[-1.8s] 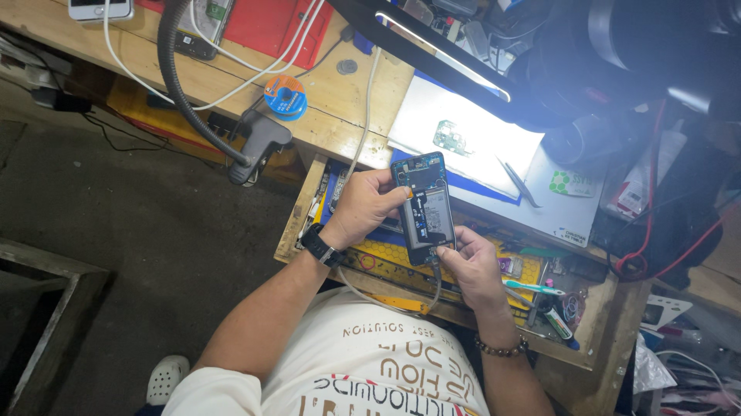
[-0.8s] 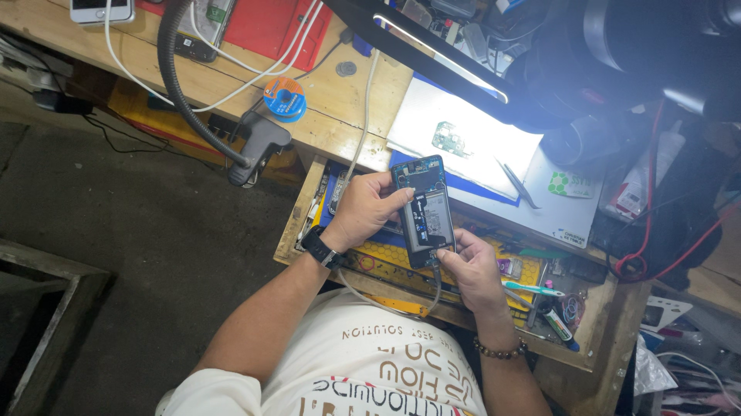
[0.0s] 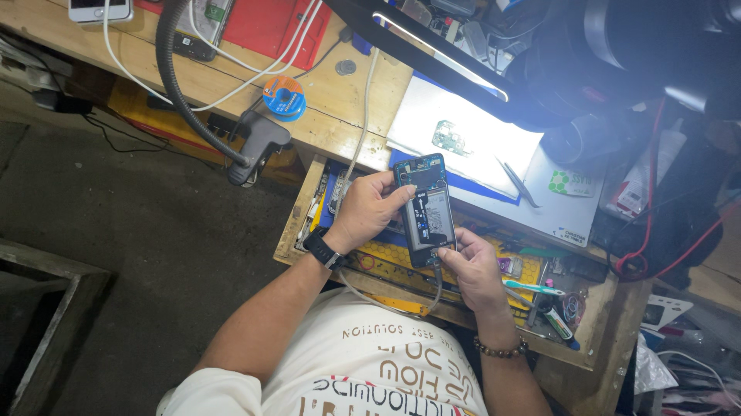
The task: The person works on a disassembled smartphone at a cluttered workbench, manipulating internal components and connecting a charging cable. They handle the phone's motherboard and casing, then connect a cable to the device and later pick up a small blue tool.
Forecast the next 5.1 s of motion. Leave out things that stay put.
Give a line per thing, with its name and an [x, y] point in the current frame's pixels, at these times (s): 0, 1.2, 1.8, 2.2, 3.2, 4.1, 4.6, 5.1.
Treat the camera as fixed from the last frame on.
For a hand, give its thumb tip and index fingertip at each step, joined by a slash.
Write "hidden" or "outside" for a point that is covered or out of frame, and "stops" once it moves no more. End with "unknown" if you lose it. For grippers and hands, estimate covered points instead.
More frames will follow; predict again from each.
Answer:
disassembled smartphone: [425, 208] [433, 202] [434, 199] [435, 200] [438, 207] [441, 207] [438, 209] [434, 205]
charging cable with yellow tag: [345, 282] [345, 282] [345, 282] [345, 282] [345, 282] [333, 214] [335, 217] [305, 228]
left hand: [413, 189]/[419, 187] [427, 206]/[434, 178] [429, 205]/[437, 179] [428, 205]/[437, 182] [422, 198]/[436, 193] [419, 191]/[435, 195] [417, 191]/[433, 194] [424, 200]/[433, 190]
right hand: [441, 249]/[436, 235] [433, 183]/[431, 172] [426, 198]/[442, 174] [422, 208]/[434, 179] [456, 252]/[467, 263] [440, 268]/[448, 270] [438, 273]/[445, 277] [400, 408]/[405, 393]

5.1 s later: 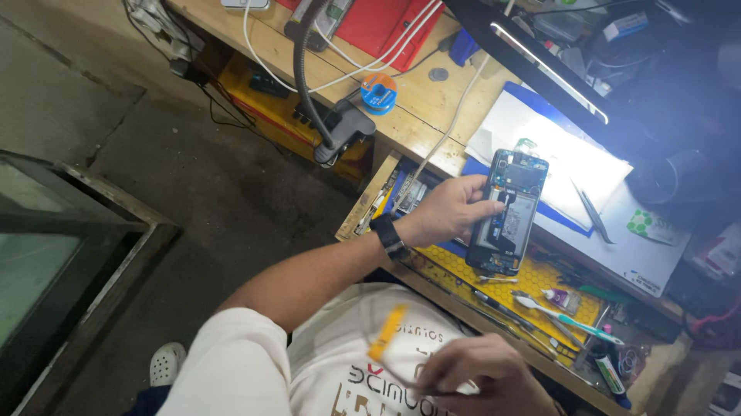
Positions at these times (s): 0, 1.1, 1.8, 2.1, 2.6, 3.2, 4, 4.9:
disassembled smartphone: [507, 213] [488, 180] [433, 163] [402, 131] [430, 231] [440, 221] stops
charging cable with yellow tag: [408, 194] [471, 71] [471, 71] [471, 71] [471, 71] [471, 71] [399, 154] [363, 211]
left hand: [499, 206]/[508, 198] [490, 177]/[500, 153] [380, 182]/[387, 172] [366, 187]/[378, 184] [390, 199]/[405, 190] [390, 213]/[385, 190] [366, 184]/[363, 178] [310, 167]/[321, 154]
right hand: [441, 396]/[449, 384] [524, 231]/[527, 213] [463, 193]/[456, 166] [439, 168]/[430, 143] [455, 247]/[456, 219] [445, 255]/[468, 214] [436, 259]/[456, 223] [468, 356]/[461, 328]

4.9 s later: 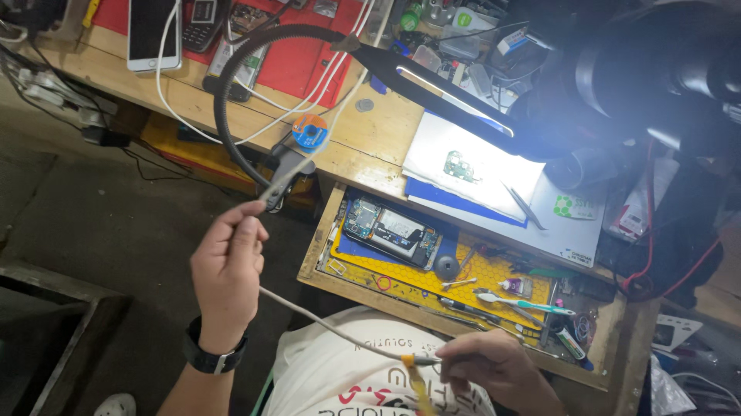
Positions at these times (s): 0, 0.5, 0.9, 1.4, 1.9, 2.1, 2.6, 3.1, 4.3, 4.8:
charging cable with yellow tag: [278, 298] [293, 294] [291, 238] [284, 223] [276, 227] [271, 232] [326, 181] [325, 301] [341, 294] [339, 204]
blue and yellow tester box: [377, 83] hidden hidden hidden hidden [357, 95] [351, 229] [325, 252] [316, 263] [322, 276]
left hand: [249, 223]/[259, 207] [258, 230]/[260, 210] [371, 220]/[368, 194] [391, 88]/[373, 71] [377, 88]/[369, 61] [371, 90]/[353, 73] [352, 214]/[350, 195] [321, 228]/[331, 205] [317, 278]/[349, 226] [333, 301]/[355, 237]
right hand: [441, 371]/[429, 346] [367, 339]/[370, 326] [402, 336]/[398, 325] [407, 337]/[410, 325] [418, 328]/[416, 312] [426, 320]/[422, 307] [411, 277]/[401, 270] [388, 271]/[387, 275] [367, 264]/[366, 275] [370, 273]/[366, 281]

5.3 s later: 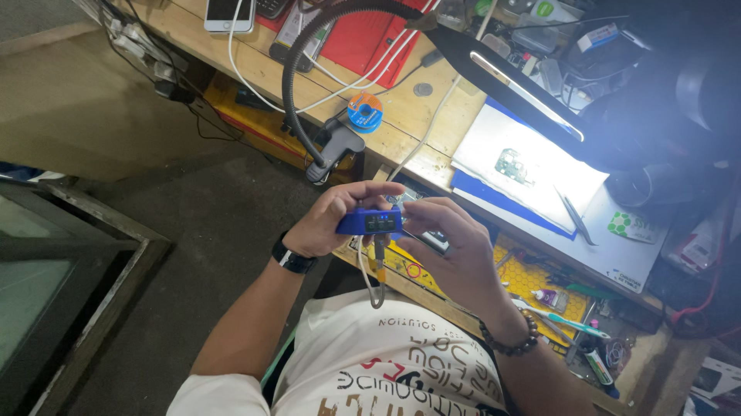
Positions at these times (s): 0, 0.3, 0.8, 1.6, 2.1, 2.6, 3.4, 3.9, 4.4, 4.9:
charging cable with yellow tag: [364, 266] [359, 270] [388, 251] [388, 167] [406, 160] [407, 165] [376, 166] stops
blue and yellow tester box: [370, 222] [388, 214] [446, 172] [459, 79] [436, 39] [439, 38] [445, 58] stops
left hand: [332, 201]/[397, 188] [360, 177]/[415, 190] [397, 156]/[419, 155] [365, 180]/[359, 158] [394, 201]/[373, 164] [382, 203]/[371, 189] [353, 191]/[353, 191] [403, 232]/[400, 232] [483, 410]/[504, 401] [438, 370]/[436, 388]
right hand: [400, 243]/[407, 208] [401, 236]/[410, 201] [456, 188]/[462, 170] [440, 93]/[463, 84] [426, 60]/[442, 63] [444, 80]/[462, 67] [449, 198]/[468, 176] [503, 277]/[506, 276] [527, 297]/[537, 296] [524, 287]/[533, 287]

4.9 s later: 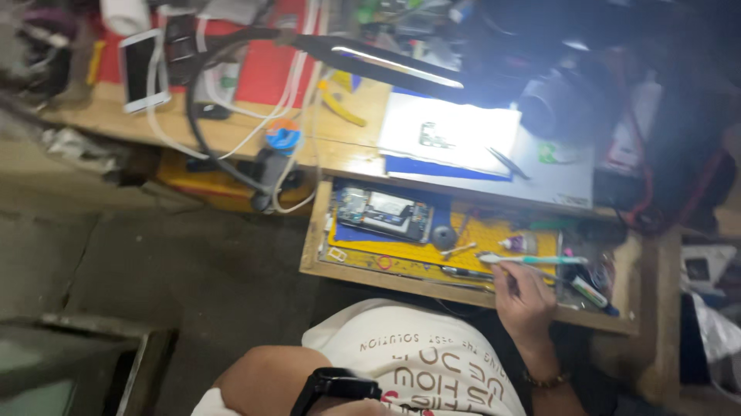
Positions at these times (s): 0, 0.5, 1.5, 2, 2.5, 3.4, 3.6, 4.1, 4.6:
left hand: [415, 379]/[421, 397] [474, 309]/[476, 342] [628, 303]/[621, 367] [645, 307]/[664, 365] outside outside outside outside outside
right hand: [497, 268]/[504, 265] [521, 281]/[533, 281] [504, 281]/[524, 278] [486, 292]/[505, 288] [493, 284]/[512, 284] [495, 282]/[516, 280] [495, 281]/[516, 280] [489, 279]/[509, 278] [491, 279]/[509, 278]

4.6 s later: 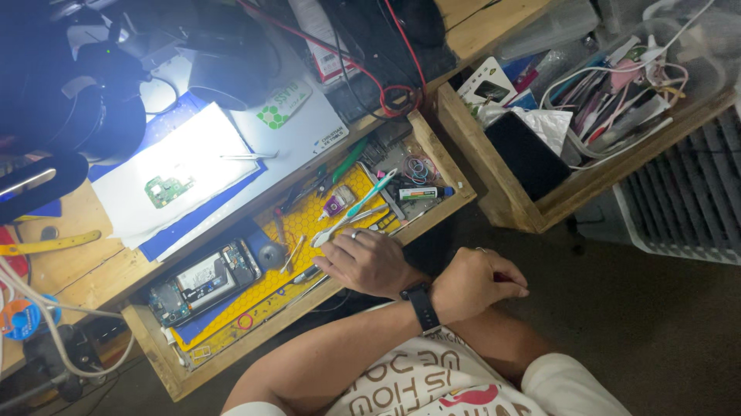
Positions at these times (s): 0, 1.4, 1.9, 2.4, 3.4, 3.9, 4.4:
phone motherboard with metal shields: hidden [400, 145] [218, 184] [207, 212] stops
left hand: [523, 293]/[520, 284] [544, 298]/[553, 289] [526, 287]/[524, 268] [515, 263]/[514, 254] [474, 204]/[498, 209] [415, 274]/[432, 260] [293, 344]/[288, 327]
right hand: [318, 263]/[327, 249] [397, 160]/[404, 151] [212, 200]/[208, 193] [284, 247]/[273, 228] [507, 216]/[516, 202] [469, 234]/[474, 242] [463, 252]/[459, 231]

